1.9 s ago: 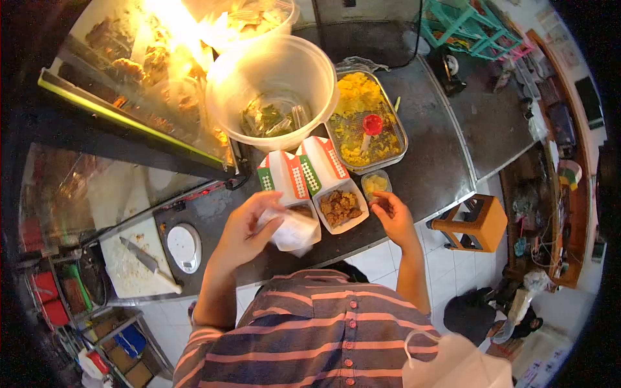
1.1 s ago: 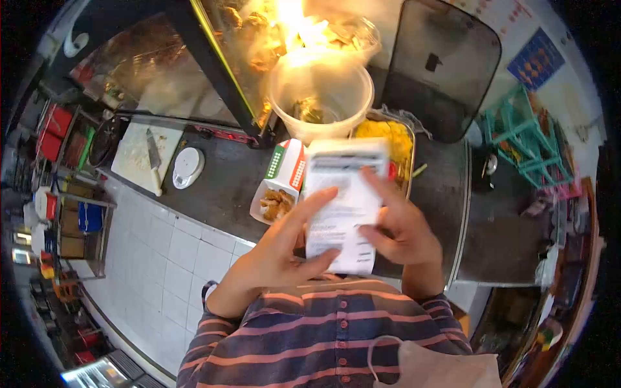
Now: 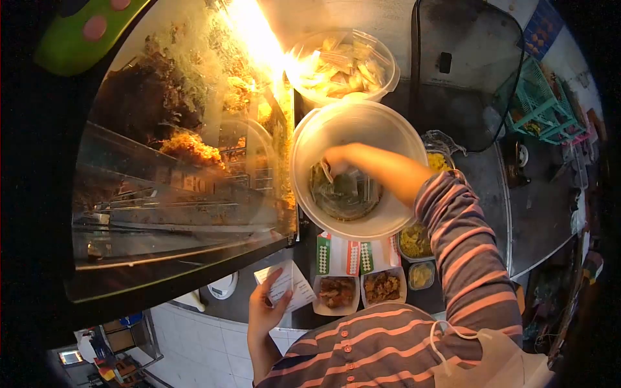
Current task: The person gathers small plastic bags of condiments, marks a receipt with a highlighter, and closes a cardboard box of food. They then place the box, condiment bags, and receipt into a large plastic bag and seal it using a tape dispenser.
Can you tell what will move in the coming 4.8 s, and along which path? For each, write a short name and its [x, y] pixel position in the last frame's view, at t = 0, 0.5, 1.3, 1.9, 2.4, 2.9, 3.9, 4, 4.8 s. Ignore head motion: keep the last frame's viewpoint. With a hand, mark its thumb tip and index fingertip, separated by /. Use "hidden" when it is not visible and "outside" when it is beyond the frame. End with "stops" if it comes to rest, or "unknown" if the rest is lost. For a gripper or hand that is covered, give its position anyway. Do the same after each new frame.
white paper receipt: [286, 286] [302, 290] [340, 314] [358, 308] [321, 303] [329, 283] [338, 306] [343, 311] [472, 329]
small zip bag of green seasoning: hidden [346, 158] [449, 272] stops
small zip bag of pale grated cheese: hidden hidden hidden hidden hidden hidden [457, 145] [485, 197] [481, 241]
left hand: [290, 293]/[280, 272] [305, 301]/[296, 275] [333, 324]/[328, 294] [351, 321]/[350, 288] [330, 327]/[295, 273] [329, 306]/[306, 253] [336, 326]/[315, 278] [340, 330]/[320, 283] [462, 346]/[474, 309]
right hand: [333, 180]/[330, 173] [348, 150]/[338, 146] [496, 263]/[502, 263] [490, 268]/[501, 263] [462, 229]/[458, 212] [317, 74]/[316, 61] [488, 142]/[489, 137] [507, 190]/[509, 185] [472, 282]/[476, 268]

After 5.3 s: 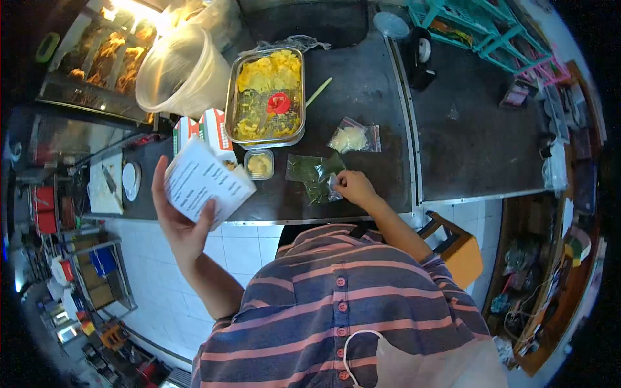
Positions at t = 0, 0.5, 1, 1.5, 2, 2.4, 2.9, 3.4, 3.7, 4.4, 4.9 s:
white paper receipt: [207, 184] [189, 226] [149, 191] [132, 173] [127, 183] [126, 181] [126, 179] [124, 173] [118, 169] [136, 144] [143, 142]
small zip bag of green seasoning: [303, 169] [303, 169] [303, 169] [303, 169] [303, 169] [301, 170] [305, 139] [230, 102] [162, 44] [160, 86] hidden
small zip bag of green seasoning: [322, 186] [337, 176] [303, 202] stops
small zip bag of dark seasoning: hidden hidden [332, 174] [344, 179] [305, 207] [305, 207] [305, 207] [305, 207] [305, 207] hidden hidden
left hand: [211, 202]/[160, 162] [196, 241]/[148, 212] [152, 206]/[121, 172] [134, 186]/[113, 153] [129, 194]/[109, 165] unknown
right hand: [333, 186]/[339, 182] [356, 159]/[360, 162] [339, 183]/[347, 177] [347, 177]/[348, 174] [323, 186]/[335, 182] [311, 172]/[320, 171] [317, 139]/[322, 134] [255, 89]/[259, 86] [172, 40]/[178, 33] [154, 76]/[161, 74] [212, 93]/[213, 89]

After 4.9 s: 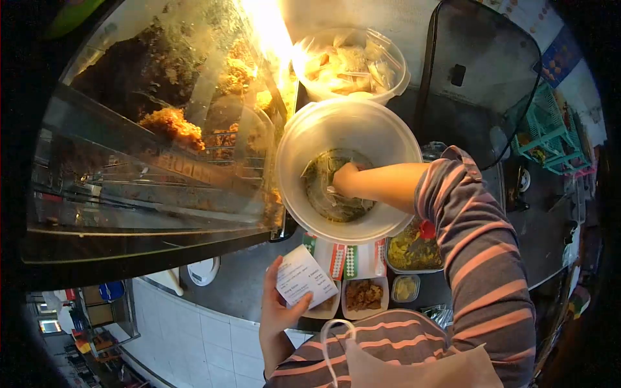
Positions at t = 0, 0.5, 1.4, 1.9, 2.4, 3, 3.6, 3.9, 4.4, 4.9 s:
white paper receipt: [305, 278] [298, 286] [392, 321] [399, 323] [394, 321] [421, 320] [465, 289] stops
small zip bag of green seasoning: hidden [344, 168] [450, 328] [436, 319] [435, 314] [468, 326] [516, 288] [526, 273] [512, 235] [514, 223]
left hand: [311, 297]/[280, 259] [305, 315]/[274, 273] [420, 358]/[431, 322] [426, 360]/[440, 325] [421, 359]/[439, 324] [446, 354]/[463, 319] [493, 289]/[498, 270] [529, 270]/[528, 264] [517, 232]/[510, 228] [518, 220]/[512, 218]
right hand: [354, 193]/[350, 184] [357, 164]/[359, 166] [462, 332]/[462, 335] [444, 323]/[446, 323] [443, 317]/[447, 312] [472, 334]/[472, 331] [519, 292]/[519, 288] [533, 269]/[532, 266] [530, 200]/[525, 203] [523, 243]/[518, 246]

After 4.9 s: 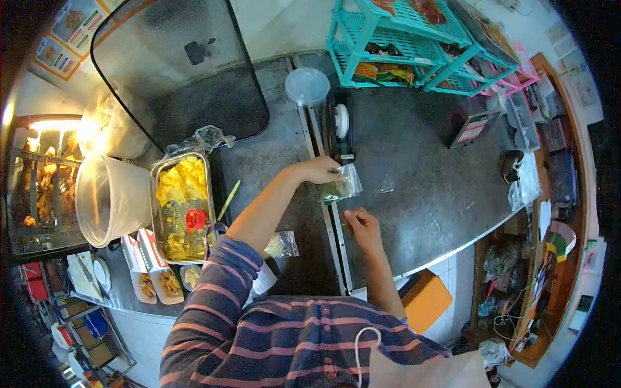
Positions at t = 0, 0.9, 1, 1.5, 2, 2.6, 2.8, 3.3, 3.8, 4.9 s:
small zip bag of green seasoning: [339, 184] [341, 190] [340, 187] [340, 189] [340, 185] [339, 187] [342, 200] [333, 203] [366, 242] [298, 287]
left hand: [342, 179]/[335, 178] [346, 182]/[345, 186] [346, 180]/[345, 184] [346, 184]/[342, 178] [347, 173]/[340, 178] [347, 179]/[343, 178] [350, 190]/[346, 190] [340, 194]/[332, 192] [342, 248]/[350, 241] [285, 286]/[284, 277]
right hand: [346, 213]/[343, 218] [350, 187]/[352, 185] [350, 182]/[353, 179] [356, 177]/[361, 166] [352, 191]/[359, 169] [360, 160]/[349, 165] [353, 162]/[345, 166] [341, 171]/[342, 173] [375, 227]/[374, 222] [311, 284]/[314, 273]

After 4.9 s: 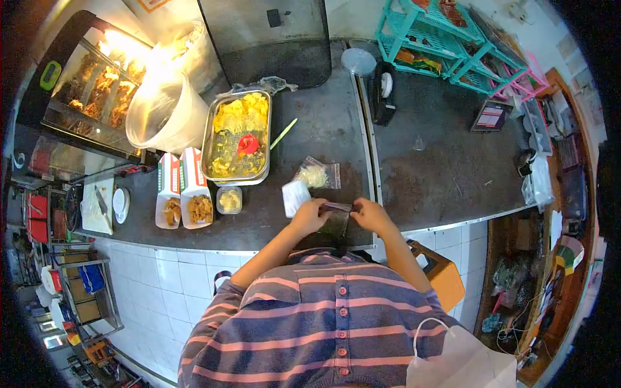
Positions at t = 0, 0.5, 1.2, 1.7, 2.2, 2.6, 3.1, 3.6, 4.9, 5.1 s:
small zip bag of pale grated cheese: [318, 175] [309, 173] [346, 180] [361, 160] [365, 156] [372, 150] [378, 135] [376, 137] [379, 139] [382, 147]
left hand: [326, 209]/[326, 201] [307, 164]/[302, 157] [341, 167]/[341, 163] [361, 140]/[364, 139] [373, 146]/[373, 138] [378, 132]/[377, 135] [385, 121]/[380, 119] [385, 119]/[383, 122] [390, 113]/[384, 119] [390, 112]/[386, 119]
right hand: [351, 210]/[354, 202] [340, 169]/[341, 168] [358, 169]/[360, 165] [372, 152]/[371, 146] [380, 142]/[381, 144] [388, 136]/[387, 142] [392, 100]/[391, 107] [387, 149]/[386, 148] [394, 129]/[401, 119] [394, 132]/[400, 122]

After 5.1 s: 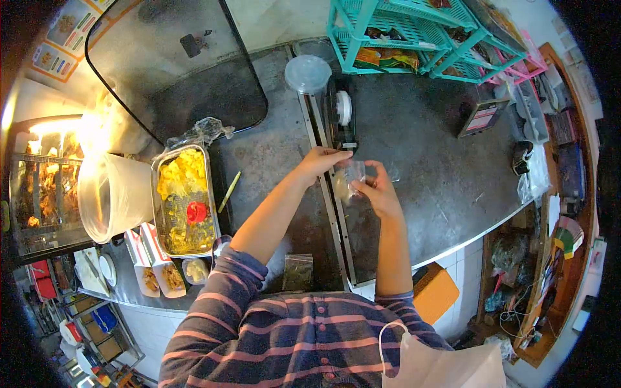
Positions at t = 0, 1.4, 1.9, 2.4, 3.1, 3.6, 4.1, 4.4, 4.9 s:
small zip bag of pale grated cheese: [348, 180] [339, 267] [324, 280] [282, 268] stops
cardboard box of fried chicken bites: [164, 265] [164, 265] [164, 265] [164, 265] [164, 265] [184, 282] [184, 300] [190, 300] [193, 295]
small plastic cup of yellow mash: [195, 271] [195, 271] [195, 271] [195, 271] [197, 275] [214, 268] stops
left hand: [349, 154]/[346, 159] [316, 286]/[327, 283] [288, 294]/[299, 287] [152, 292]/[154, 287] [146, 258]/[139, 251] [153, 277]/[145, 261] [167, 306]/[159, 297] [181, 311]/[175, 308] [189, 311]/[181, 307]
right hand: [355, 184]/[364, 163] [336, 304]/[336, 294] [307, 318]/[309, 314] [287, 266]/[291, 255] [186, 295]/[183, 284] [204, 294]/[203, 283] [186, 303]/[179, 288] [201, 306]/[190, 297] [206, 296]/[198, 289]

